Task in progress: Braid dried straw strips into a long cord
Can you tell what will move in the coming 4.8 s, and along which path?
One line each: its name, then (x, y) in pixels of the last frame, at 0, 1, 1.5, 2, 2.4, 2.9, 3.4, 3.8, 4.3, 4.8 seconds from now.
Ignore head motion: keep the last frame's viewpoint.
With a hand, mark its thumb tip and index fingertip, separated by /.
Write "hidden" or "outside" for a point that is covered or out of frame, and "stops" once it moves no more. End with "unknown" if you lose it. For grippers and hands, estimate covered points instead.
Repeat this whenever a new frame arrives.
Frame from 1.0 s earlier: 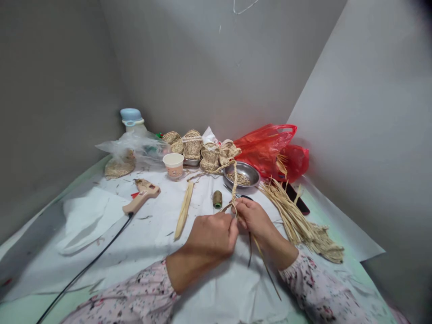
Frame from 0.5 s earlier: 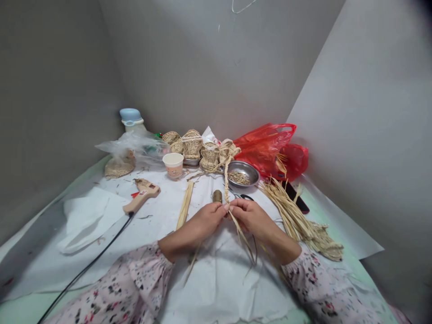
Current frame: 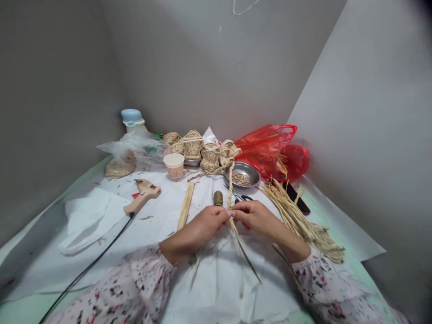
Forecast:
braided straw cord: (230, 193) (226, 192) (226, 192) (228, 194) (233, 192) (225, 190) (227, 191) (226, 191) (225, 190) (221, 190)
dried straw strip: hidden hidden hidden hidden hidden hidden hidden hidden (281, 171) (230, 207)
left hand: (233, 212)/(226, 224) (230, 207)/(225, 221) (230, 209)/(229, 222) (234, 217)/(235, 225) (237, 221)/(234, 233) (230, 210)/(229, 222) (232, 212)/(230, 226) (231, 212)/(230, 225) (230, 210)/(229, 224) (229, 207)/(228, 216)
right hand: (231, 213)/(233, 222) (228, 240)/(220, 234) (232, 216)/(233, 219) (241, 214)/(238, 217) (233, 207)/(233, 213) (233, 208)/(232, 217) (288, 207)/(286, 208) (286, 207)/(285, 207) (267, 182)/(267, 185) (237, 221)/(229, 218)

